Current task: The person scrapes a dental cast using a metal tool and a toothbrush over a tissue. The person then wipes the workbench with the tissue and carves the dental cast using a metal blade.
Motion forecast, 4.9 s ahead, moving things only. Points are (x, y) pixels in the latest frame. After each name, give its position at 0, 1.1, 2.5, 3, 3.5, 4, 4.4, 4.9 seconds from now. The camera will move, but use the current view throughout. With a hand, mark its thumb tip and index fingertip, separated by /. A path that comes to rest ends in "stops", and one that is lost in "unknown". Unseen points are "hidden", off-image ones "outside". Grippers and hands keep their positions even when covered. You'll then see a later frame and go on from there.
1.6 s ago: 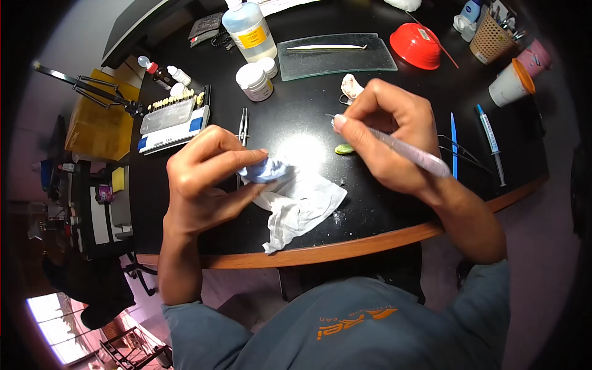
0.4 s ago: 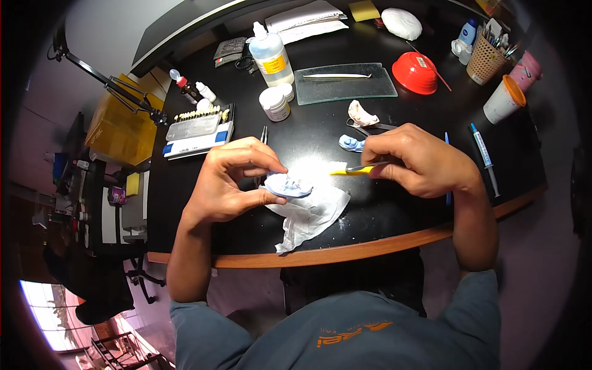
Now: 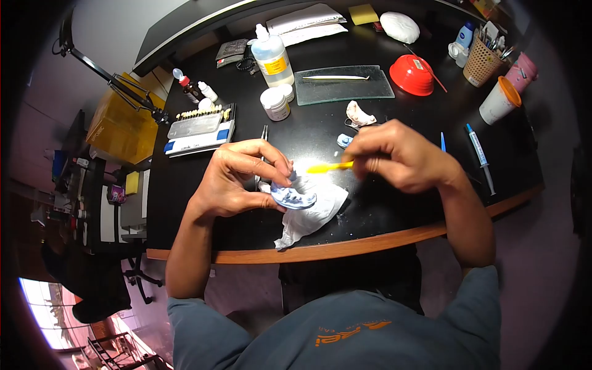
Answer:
pale blue dental cast: (293, 197) (293, 175) (296, 144) (300, 203) (285, 180) (306, 172) (307, 166) (305, 164)
metal scalpel: (365, 164) (378, 165) hidden (362, 175) (347, 193) (351, 172) (355, 146) (357, 139)
yellow toothbrush: (337, 166) (374, 171) (414, 169) stops
left hand: (282, 211)/(289, 184) (286, 195)/(289, 163) (297, 164)/(298, 122) (286, 231)/(315, 186) (281, 210)/(296, 162) (308, 198)/(310, 156) (313, 192)/(310, 149) (314, 190)/(305, 143)
right hand: (363, 172)/(349, 168) (390, 172)/(388, 164) (347, 152)/(341, 139) (372, 180)/(372, 175) (357, 189)/(349, 184) (327, 170)/(329, 168) (318, 167)/(319, 155) (322, 170)/(321, 161)

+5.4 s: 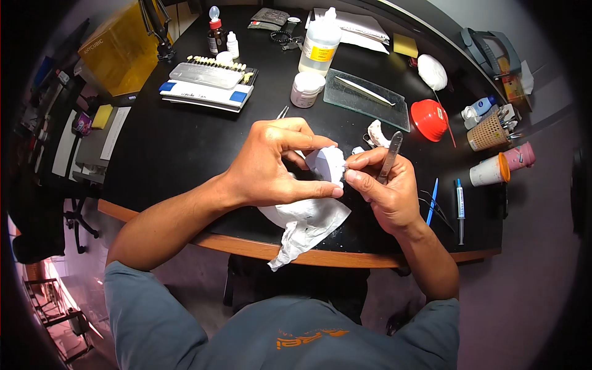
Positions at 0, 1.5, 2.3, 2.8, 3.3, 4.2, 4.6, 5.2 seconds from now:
pale blue dental cast: (327, 166) (329, 166) (330, 168) (332, 166) (330, 170) (316, 189) stops
metal scalpel: (389, 159) (390, 162) (385, 165) (382, 166) (391, 173) (409, 190) (375, 211) (359, 221)
left hand: (330, 194)/(336, 146) (332, 187)/(334, 156) (333, 167)/(340, 159) (333, 194)/(339, 150) (333, 193)/(333, 149) (310, 210)/(311, 174) (305, 213)/(325, 176) (302, 210)/(329, 178)
right hand: (349, 175)/(350, 165) (350, 178)/(343, 163) (350, 176)/(342, 158) (348, 179)/(344, 170) (360, 189)/(357, 182) (458, 185)/(382, 180) (359, 208)/(354, 199) (347, 222)/(342, 209)

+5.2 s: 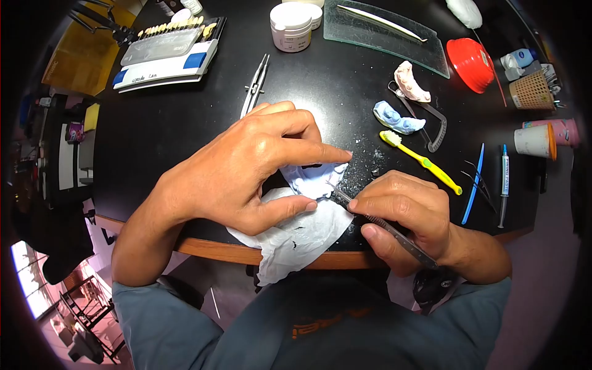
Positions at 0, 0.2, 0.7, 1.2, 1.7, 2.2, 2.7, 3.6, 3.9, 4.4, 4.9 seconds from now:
metal scalpel: (384, 226) (386, 229) (401, 207) (390, 165) (342, 189) stops
right hand: (366, 225)/(359, 209) (363, 226)/(352, 214) (392, 263)/(372, 192) (402, 183)/(380, 161) (377, 220)/(347, 187) (374, 219)/(347, 188) (376, 222)/(347, 187) (378, 223)/(343, 187) (377, 223)/(343, 188) (377, 226)/(344, 188) (371, 224)/(343, 188)

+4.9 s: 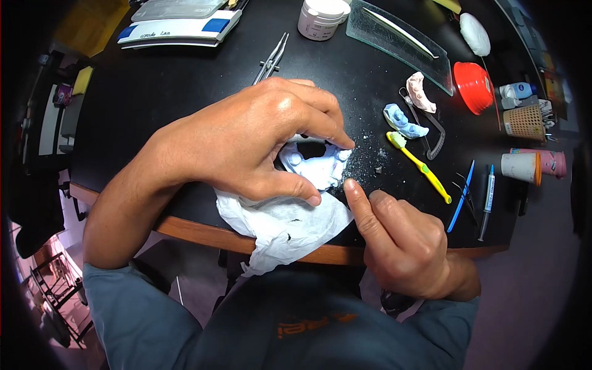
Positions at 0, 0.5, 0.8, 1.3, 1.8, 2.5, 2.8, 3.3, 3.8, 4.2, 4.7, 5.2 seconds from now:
right hand: (370, 220)/(351, 180) (371, 217)/(353, 180) (363, 208)/(351, 181) (366, 209)/(353, 182) (377, 222)/(351, 183) (375, 217)/(357, 180) (375, 220)/(356, 181) (373, 221)/(355, 180) (373, 220)/(354, 181) (372, 218)/(354, 181) (364, 212)/(354, 184) (368, 213)/(358, 183)

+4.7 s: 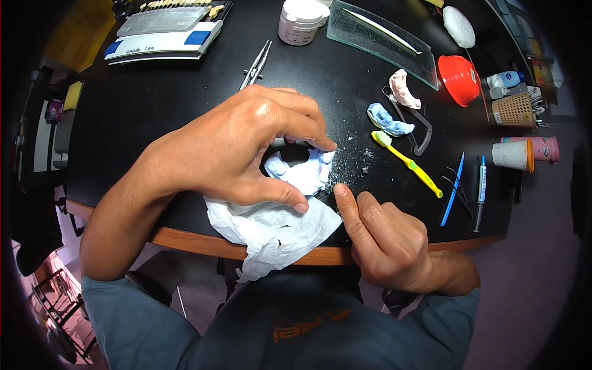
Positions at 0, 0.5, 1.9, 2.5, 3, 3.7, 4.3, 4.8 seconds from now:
pale blue dental cast: (302, 174) (302, 173) (302, 175) (297, 126) (283, 103) (277, 100) (280, 106) (275, 100)
metal scalpel: (335, 183) (331, 182) (345, 179) (404, 188) (411, 213) stops
blue dental impression: (388, 121) (388, 121) (388, 121) (388, 121) (388, 121) (394, 104) (463, 85) (489, 131)
left hand: (295, 211)/(324, 149) (295, 210)/(325, 148) (294, 205)/(327, 149) (293, 152)/(340, 97) (279, 129)/(324, 79) (269, 125)/(309, 78) (274, 137)/(315, 82) (263, 131)/(309, 83)
right hand: (353, 212)/(340, 186) (356, 213)/(344, 185) (369, 212)/(358, 188) (414, 217)/(418, 201) (422, 166)/(430, 148) (406, 120)/(411, 109) (473, 75)/(464, 78) (398, 83)/(399, 73)

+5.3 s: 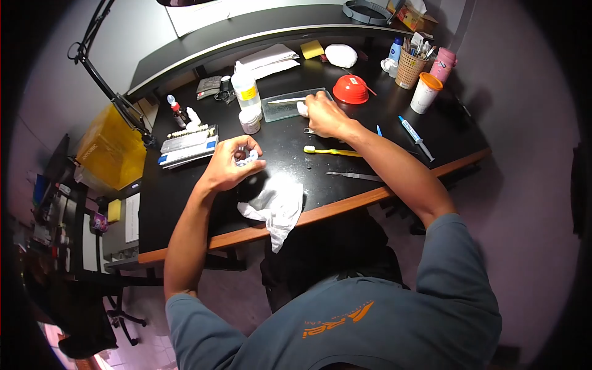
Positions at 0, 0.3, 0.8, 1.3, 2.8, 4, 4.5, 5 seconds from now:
pale blue dental cast: (246, 157) hidden hidden hidden (297, 169) hidden hidden hidden
white tissue: (277, 209) (277, 209) (277, 209) (277, 209) (277, 209) (266, 204) (329, 176) (329, 181)
blue dental impression: (385, 111) (403, 119) (468, 217) (452, 200) hidden hidden hidden hidden
pale pink dental impression: (302, 109) (388, 93) (471, 201) (455, 187) hidden hidden hidden hidden
desk drawer: hidden hidden (441, 183) (457, 183) (445, 199) stops
left hand: (260, 165)/(254, 160) (259, 148)/(261, 147) (281, 153)/(279, 151) (295, 165)/(292, 160) (296, 172)/(302, 165) (265, 136)/(261, 131) (258, 133)/(255, 128) (259, 134)/(256, 130)
right hand: (310, 111)/(312, 107) (394, 92)/(387, 96) (472, 203)/(468, 197) (455, 181)/(450, 183) (460, 178)/(462, 180) (272, 218)/(269, 206) (323, 193)/(316, 179) (350, 158)/(346, 144)

